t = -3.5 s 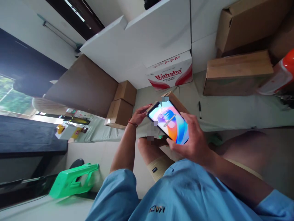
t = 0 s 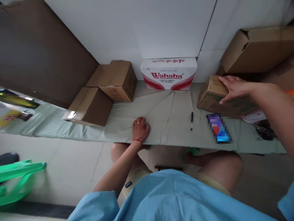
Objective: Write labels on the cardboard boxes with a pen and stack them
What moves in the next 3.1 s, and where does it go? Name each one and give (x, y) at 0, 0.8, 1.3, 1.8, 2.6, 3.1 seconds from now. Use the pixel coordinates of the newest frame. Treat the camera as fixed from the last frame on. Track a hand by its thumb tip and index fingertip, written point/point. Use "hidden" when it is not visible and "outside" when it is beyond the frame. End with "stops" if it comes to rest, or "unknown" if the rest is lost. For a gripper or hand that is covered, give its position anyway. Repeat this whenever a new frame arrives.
cardboard box with green print: (225, 99) (188, 123) (160, 126) (161, 127) (154, 126) hidden
left hand: (147, 124)/(147, 119) (149, 138)/(144, 116) (141, 140)/(143, 137) unknown
right hand: (217, 95)/(223, 81) (173, 108)/(170, 97) (171, 113)/(168, 102) (186, 139)/(181, 131) (167, 173)/(167, 160) (173, 158)/(166, 151)

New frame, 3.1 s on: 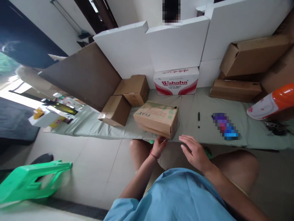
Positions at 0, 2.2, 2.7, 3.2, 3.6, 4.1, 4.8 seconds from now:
cardboard box with green print: hidden hidden (171, 153) (176, 134) (189, 126) (179, 121) (176, 123)
right hand: (182, 146)/(177, 140) (173, 148)/(173, 137) (191, 167)/(179, 148) (196, 135)/(193, 126) (202, 130)/(198, 128) (193, 133)/(185, 138) (203, 124)/(201, 115)

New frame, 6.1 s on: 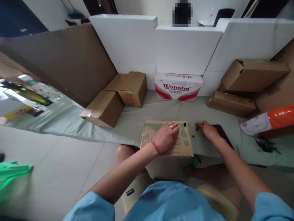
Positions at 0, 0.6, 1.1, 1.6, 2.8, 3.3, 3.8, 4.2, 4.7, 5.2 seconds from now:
black and white pen: (196, 130) (219, 117) (193, 120) (191, 120) (192, 123) (189, 122) (189, 122) (189, 123) (190, 124) (197, 127)
right hand: (204, 129)/(197, 125) (208, 115)/(207, 116) (187, 118)/(188, 122) (186, 118)/(187, 122) (190, 122)/(190, 125) (188, 121)/(188, 124) (190, 122)/(189, 125) (191, 123)/(190, 126) (193, 122)/(193, 125) (198, 123)/(197, 125)

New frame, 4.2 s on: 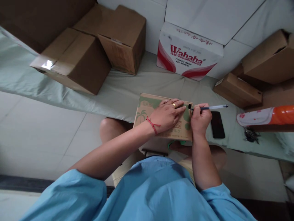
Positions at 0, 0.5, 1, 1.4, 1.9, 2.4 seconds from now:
black and white pen: (209, 108) (212, 110) (216, 114) (204, 121) (200, 119) (200, 119)
right hand: (198, 107)/(196, 110) (200, 106)/(198, 109) (205, 108)/(202, 110) (204, 120)/(201, 115) (210, 126)/(223, 123) (209, 125)/(219, 124)

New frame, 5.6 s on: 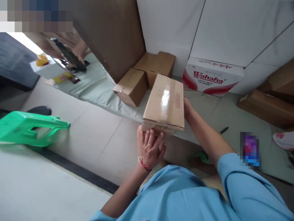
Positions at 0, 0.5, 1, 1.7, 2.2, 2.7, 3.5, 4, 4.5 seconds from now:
cardboard box with green print: (165, 104) (146, 103) (158, 104) (158, 101) (150, 96) (143, 93) stops
small plain cardboard box: (281, 80) (281, 80) (281, 80) (281, 80) (281, 80) (281, 80) outside outside outside
left hand: (162, 144)/(162, 133) (154, 135)/(155, 131) (166, 139)/(162, 125) (131, 105)/(136, 100) unknown

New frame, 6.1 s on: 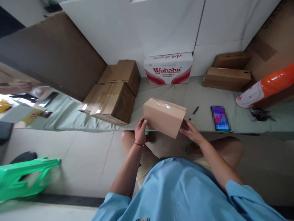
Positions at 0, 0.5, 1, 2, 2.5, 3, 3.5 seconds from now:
small plain cardboard box: (164, 117) (180, 118) (190, 117) (175, 114) (180, 115) (171, 114) (184, 114)
left hand: (146, 121)/(148, 118) (145, 125)/(147, 124) (146, 123)/(151, 120) (147, 124)/(154, 127) (147, 123)/(154, 122) (150, 122)/(152, 124) (140, 117)/(151, 117)

